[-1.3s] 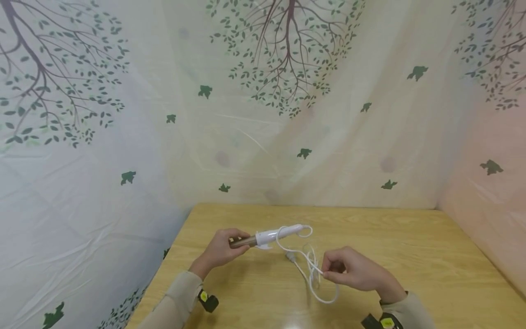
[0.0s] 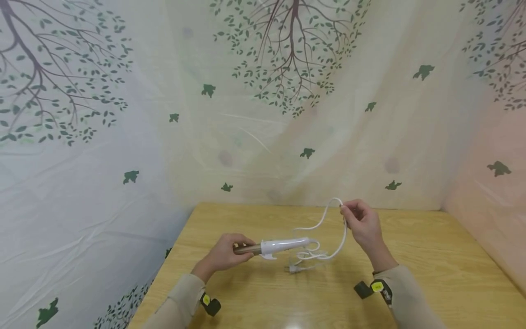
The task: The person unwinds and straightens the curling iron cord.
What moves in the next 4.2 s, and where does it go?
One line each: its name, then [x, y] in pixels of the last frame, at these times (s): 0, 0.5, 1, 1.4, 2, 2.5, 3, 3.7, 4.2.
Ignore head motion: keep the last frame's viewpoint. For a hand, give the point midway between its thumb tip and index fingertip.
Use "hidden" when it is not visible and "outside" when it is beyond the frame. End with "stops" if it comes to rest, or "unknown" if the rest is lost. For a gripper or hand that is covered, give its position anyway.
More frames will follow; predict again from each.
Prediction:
white curling iron with cord: [274, 246] [273, 245] [272, 245] [267, 241] [258, 233] [249, 230] [243, 231] [241, 233] [242, 236]
left hand: [256, 251] [256, 251] [254, 251] [250, 248] [242, 244] [234, 243] [228, 244] stops
right hand: [342, 208] [344, 219] [348, 238] [352, 250] [362, 255] [376, 248] [386, 241] [380, 242] [376, 239]

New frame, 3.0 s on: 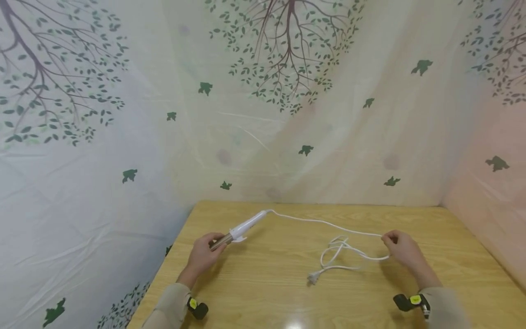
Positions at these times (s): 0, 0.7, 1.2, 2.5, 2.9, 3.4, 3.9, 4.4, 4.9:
white curling iron with cord: [242, 228] [240, 231] [241, 233] [244, 239] [246, 241] [248, 244] [250, 249] stops
left hand: [227, 242] [225, 243] [227, 245] [228, 249] [229, 251] [230, 253] stops
right hand: [384, 238] [378, 239] stops

